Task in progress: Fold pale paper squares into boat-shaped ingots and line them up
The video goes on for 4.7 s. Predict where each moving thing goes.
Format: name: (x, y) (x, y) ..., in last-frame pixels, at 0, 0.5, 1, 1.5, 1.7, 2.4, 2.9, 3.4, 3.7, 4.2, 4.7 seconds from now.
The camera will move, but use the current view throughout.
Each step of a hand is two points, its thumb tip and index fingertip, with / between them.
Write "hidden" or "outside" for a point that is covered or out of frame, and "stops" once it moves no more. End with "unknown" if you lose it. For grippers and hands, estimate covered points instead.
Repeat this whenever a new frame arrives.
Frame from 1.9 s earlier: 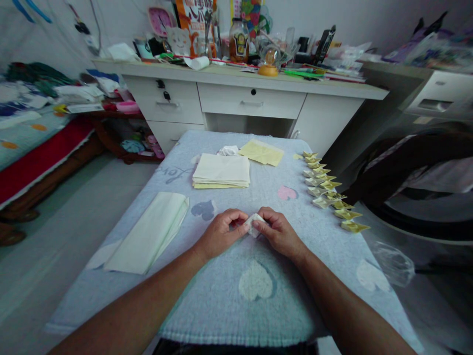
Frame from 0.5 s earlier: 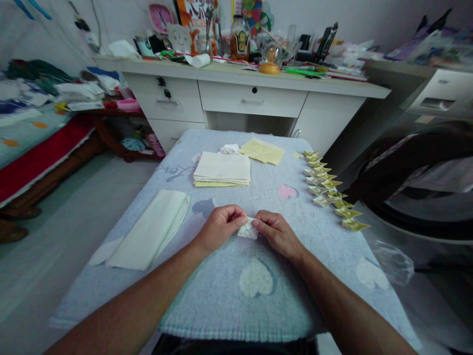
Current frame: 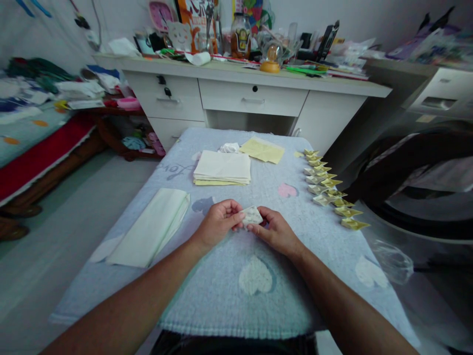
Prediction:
small folded white paper: (251, 217) (254, 217) (253, 221) (249, 216) (250, 221) (249, 229) (248, 225) (247, 219) stops
left hand: (248, 215)/(242, 216) (251, 218)/(246, 221) (250, 218)/(248, 214) (248, 219)/(246, 216) (242, 221)/(247, 223) (245, 229)/(248, 230) (242, 226)/(244, 229) (243, 221)/(243, 227) (242, 220)/(239, 225) (242, 220)/(237, 223) (242, 220)/(236, 222)
right hand: (246, 227)/(248, 223) (248, 224)/(249, 226) (250, 231)/(251, 233) (259, 221)/(256, 221) (263, 221)/(257, 220) (256, 228)/(250, 226) (255, 225)/(252, 227) (253, 221)/(253, 222) (253, 219)/(254, 222) stops

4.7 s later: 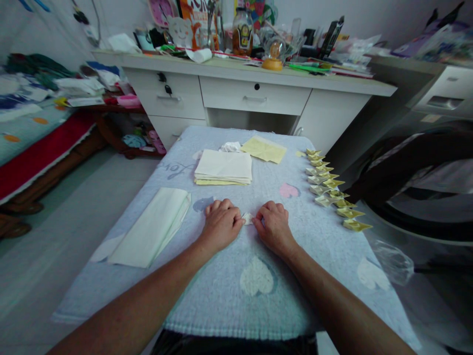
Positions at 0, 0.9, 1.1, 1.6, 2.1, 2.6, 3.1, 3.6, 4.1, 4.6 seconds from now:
left hand: (243, 221)/(237, 222) (244, 217)/(242, 215) (244, 220)/(252, 219) (243, 220)/(251, 218) (244, 219)/(251, 218) (245, 220)/(250, 218) (242, 221)/(247, 211) (247, 221)/(247, 216) (250, 223)/(252, 224) (248, 220)/(250, 220)

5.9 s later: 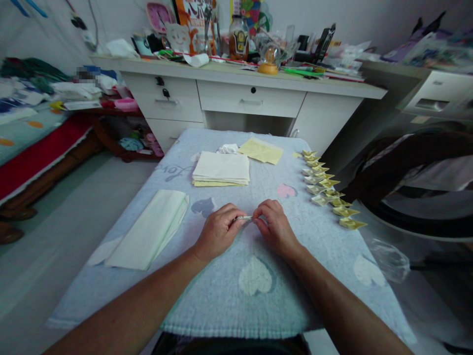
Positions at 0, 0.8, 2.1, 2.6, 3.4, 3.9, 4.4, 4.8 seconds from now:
left hand: (244, 219)/(247, 221) (246, 221)/(248, 223) (245, 213)/(239, 219) (248, 221)/(241, 223) (246, 220)/(243, 222) (253, 230)/(247, 221) (251, 228)/(246, 217) (249, 226)/(247, 216)
right hand: (255, 218)/(254, 221) (252, 220)/(256, 225) (249, 225)/(251, 236) (251, 225)/(256, 233) (251, 221)/(254, 224) stops

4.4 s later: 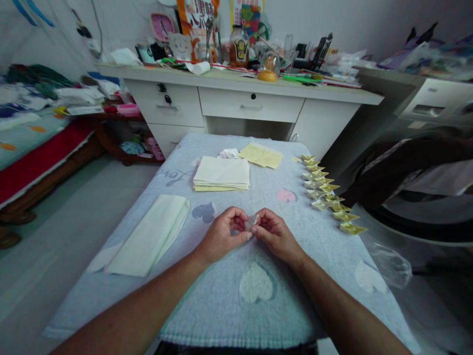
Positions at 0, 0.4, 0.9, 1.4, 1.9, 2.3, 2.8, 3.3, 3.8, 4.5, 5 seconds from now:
left hand: (252, 233)/(246, 222) (250, 231)/(248, 221) (246, 222)/(245, 213) (249, 226)/(243, 210) (253, 231)/(251, 226) (254, 231)/(249, 233) (254, 231)/(248, 236) (254, 231)/(247, 236) (247, 227)/(248, 227) (242, 230)/(244, 229) (245, 233)/(246, 233)
right hand: (252, 229)/(257, 227) (251, 229)/(257, 227) (258, 227)/(249, 221) (256, 223)/(254, 213) (252, 226)/(256, 231) (251, 228)/(254, 233) (252, 227)/(255, 232) (251, 228)/(254, 230) (251, 228)/(256, 221) (253, 233)/(250, 230) (247, 235)/(244, 230)

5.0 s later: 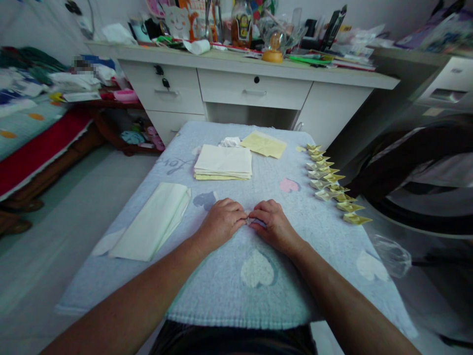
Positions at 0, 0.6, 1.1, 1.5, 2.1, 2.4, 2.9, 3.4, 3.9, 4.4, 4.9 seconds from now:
right hand: (249, 224)/(246, 219) (250, 222)/(247, 223) (250, 220)/(248, 222) (250, 218)/(247, 221) (256, 219)/(254, 222) (255, 218)/(252, 223) (251, 218)/(250, 221) (251, 216)/(251, 219) (251, 216)/(251, 219) (254, 216)/(254, 219) (256, 213)/(255, 220)

